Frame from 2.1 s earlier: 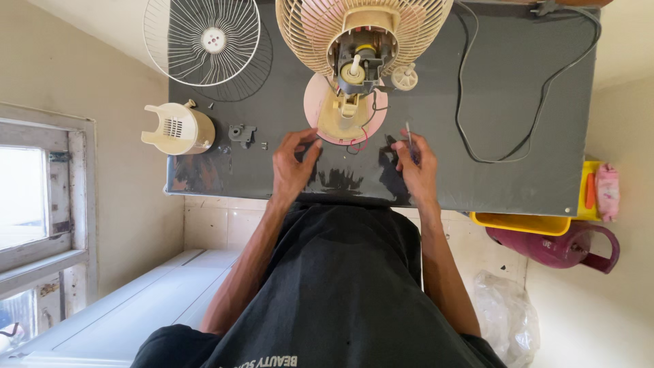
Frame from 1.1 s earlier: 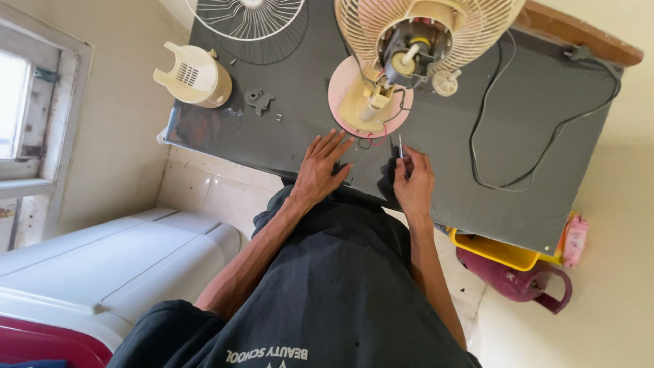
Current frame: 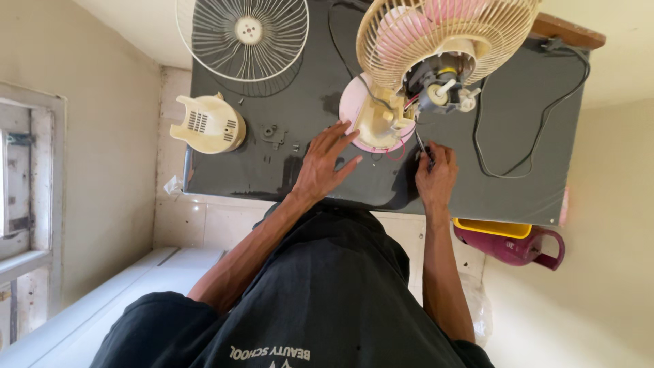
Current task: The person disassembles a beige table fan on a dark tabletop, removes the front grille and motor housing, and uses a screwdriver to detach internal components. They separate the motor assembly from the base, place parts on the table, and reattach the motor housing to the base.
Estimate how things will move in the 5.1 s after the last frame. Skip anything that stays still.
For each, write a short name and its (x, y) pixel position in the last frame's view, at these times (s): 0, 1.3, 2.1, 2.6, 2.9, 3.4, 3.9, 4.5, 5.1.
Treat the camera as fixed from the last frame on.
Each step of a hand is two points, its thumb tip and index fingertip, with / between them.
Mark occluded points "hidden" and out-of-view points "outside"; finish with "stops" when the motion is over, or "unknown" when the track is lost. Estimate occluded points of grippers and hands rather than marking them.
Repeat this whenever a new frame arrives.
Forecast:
beige table fan with pink blades: (431, 70) (431, 70) (455, 46) (452, 45) (450, 46) (458, 51) (449, 53) stops
left hand: (358, 161)/(355, 132) (421, 108)/outside (391, 92)/outside (394, 75)/outside (397, 76)/outside (405, 3)/outside outside outside outside
right hand: (426, 155)/(430, 143) (451, 107)/(519, 49) (443, 103)/(512, 59) (467, 103)/(491, 70) (458, 108)/(491, 68) (475, 113)/(509, 75) (456, 135)/(466, 102) (456, 136)/(464, 104) (481, 113)/(512, 68)

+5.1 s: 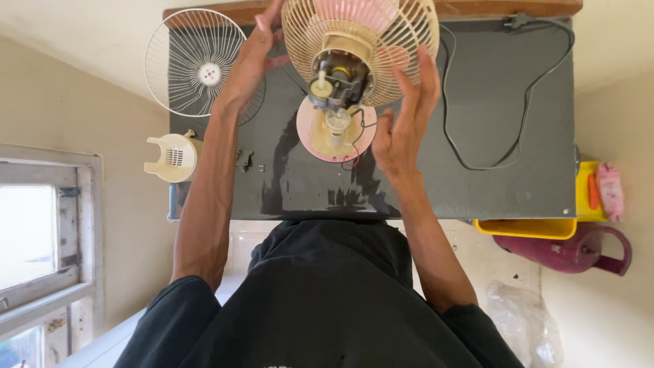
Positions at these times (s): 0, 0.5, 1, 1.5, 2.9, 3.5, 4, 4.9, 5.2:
beige table fan with pink blades: (345, 59) (331, 64) (319, 67) (319, 73) (326, 62) (325, 60) stops
left hand: (258, 22)/outside (270, 74)/(250, 26) (266, 85)/(250, 45) (273, 103)/(257, 63) (254, 61)/(245, 27) (256, 51)/(251, 20) (253, 48)/(246, 14) stops
right hand: (389, 112)/(397, 66) (338, 108)/(367, 50) (353, 97)/(351, 45) (358, 94)/(348, 43) (346, 109)/(345, 77) (324, 96)/(332, 78) (317, 77)/(330, 72) (319, 85)/(328, 75) (322, 96)/(328, 78)

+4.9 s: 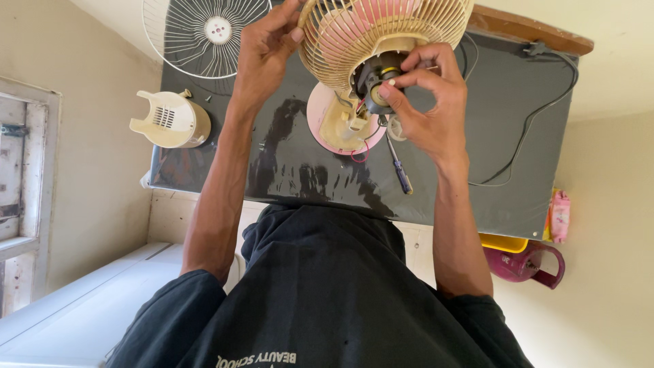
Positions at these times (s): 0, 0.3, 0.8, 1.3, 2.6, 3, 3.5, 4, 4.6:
white plastic gear shaft: (389, 85) (386, 87) (386, 91) (389, 92) (389, 84) (396, 78) (395, 83) (396, 85) (408, 132)
left hand: (303, 31)/outside (302, 33)/outside (296, 47)/(282, 8) (350, 121)/(354, 113) (345, 109)/(359, 97) (351, 107)/(359, 99) (368, 107)/(372, 84) (358, 96)/(364, 78) (339, 136)/(345, 125)
right hand: (380, 91)/(392, 82) (378, 102)/(390, 85) (381, 105)/(387, 92) (383, 105)/(389, 92) (384, 97)/(389, 84) (392, 82)/(393, 72) (394, 89)/(395, 78) (401, 84)/(400, 76) (413, 135)/(413, 125)

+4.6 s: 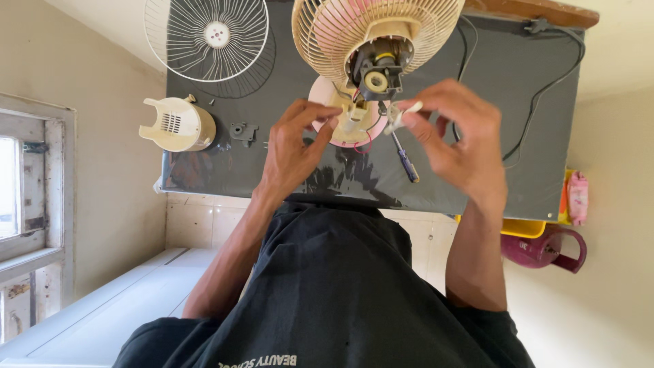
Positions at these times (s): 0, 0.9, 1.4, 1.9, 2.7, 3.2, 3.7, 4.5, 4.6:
blue-handled screwdriver: (405, 158) (405, 158) (403, 157) (429, 157) (444, 49) (436, 34) (431, 39) (425, 66) (425, 71)
white plastic gear shaft: (405, 116) (364, 172) (366, 167) stops
left hand: (333, 122)/(338, 110) (330, 178)/(333, 166) (334, 176)/(337, 164) (328, 150)/(329, 136) (356, 82)/(353, 48) (356, 90)/(356, 52) (359, 86)/(364, 53) (367, 78)/(363, 56) (367, 73)/(364, 56)
right hand: (405, 114)/(404, 105) (374, 182)/(378, 178) (400, 175)/(408, 163) (427, 166)/(434, 156) (460, 70)/(459, 51) (456, 60)/(444, 37) (460, 72)/(439, 47) (439, 88)/(435, 70) (439, 93)/(435, 75)

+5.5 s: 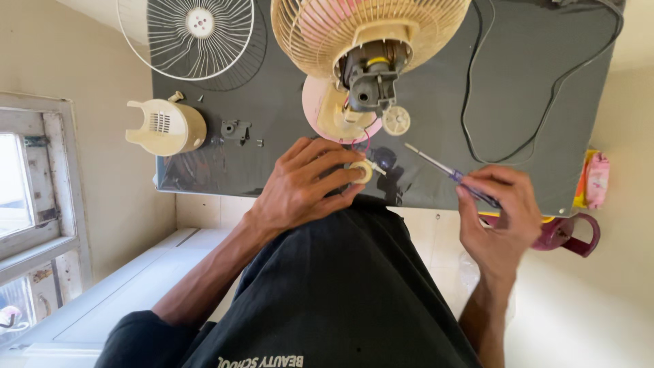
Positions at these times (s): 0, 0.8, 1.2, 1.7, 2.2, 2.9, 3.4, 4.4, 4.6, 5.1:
blue-handled screwdriver: (455, 176) (414, 155) (417, 149) (417, 149) (422, 146) stops
white plastic gear shaft: (374, 166) (374, 166) (374, 166) (374, 166) (375, 166) (384, 171) (368, 182) (377, 169) (379, 159) (345, 149)
small cream ring gear: (361, 172) (355, 188) (356, 188) (356, 189) (355, 187) (359, 188) (365, 193) (375, 179) (374, 175) (336, 165)
left hand: (356, 186)/(357, 174) (353, 202)/(353, 194) (355, 200)/(354, 194) (354, 202)/(354, 194) (353, 201)/(353, 193) (359, 198)/(356, 168) (366, 205)/(365, 169) (364, 183)/(368, 176) (363, 179)/(368, 170) (322, 169)/(328, 161)
right hand: (458, 185)/(467, 180) (423, 177)/(426, 166) (424, 168)/(427, 158) (422, 173)/(427, 161) (375, 181)/(379, 169) (385, 186)/(392, 181) (368, 197)/(371, 188) (373, 194)/(378, 182) (371, 199)/(382, 177) (330, 184)/(331, 168)

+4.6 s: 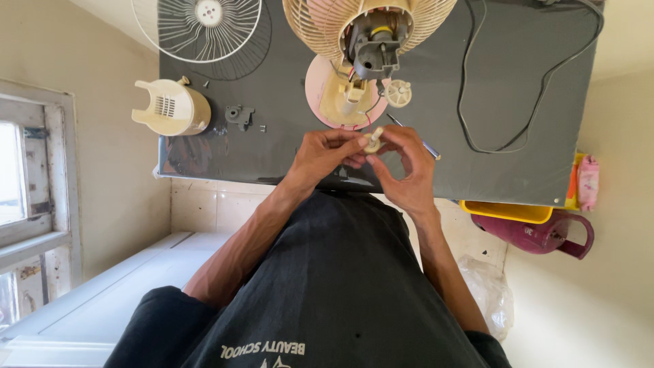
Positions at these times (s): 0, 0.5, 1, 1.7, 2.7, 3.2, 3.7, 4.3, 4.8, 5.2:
white plastic gear shaft: (375, 136) (320, 131) (225, 140) (192, 130) (201, 134) (213, 135) (203, 134) (197, 131) (209, 127) (215, 128)
small cream ring gear: (371, 144) (333, 135) (244, 140) (212, 131) (215, 129) (218, 132) (214, 133) (210, 130) (219, 128) (221, 129)
left hand: (362, 141)/(366, 137) (323, 132)/(329, 130) (237, 141)/(241, 134) (205, 132)/(205, 127) (213, 136)/(206, 126) (217, 138)/(210, 134) (215, 142)/(210, 133) (211, 145)/(202, 131) (222, 144)/(210, 131) (221, 150)/(212, 141)
right hand: (370, 157)/(380, 132) (331, 145)/(333, 126) (243, 146)/(235, 133) (211, 141)/(205, 129) (219, 141)/(212, 129) (225, 142)/(219, 130) (215, 141)/(214, 131) (223, 139)/(217, 129) (233, 139)/(225, 127) (246, 139)/(239, 124)

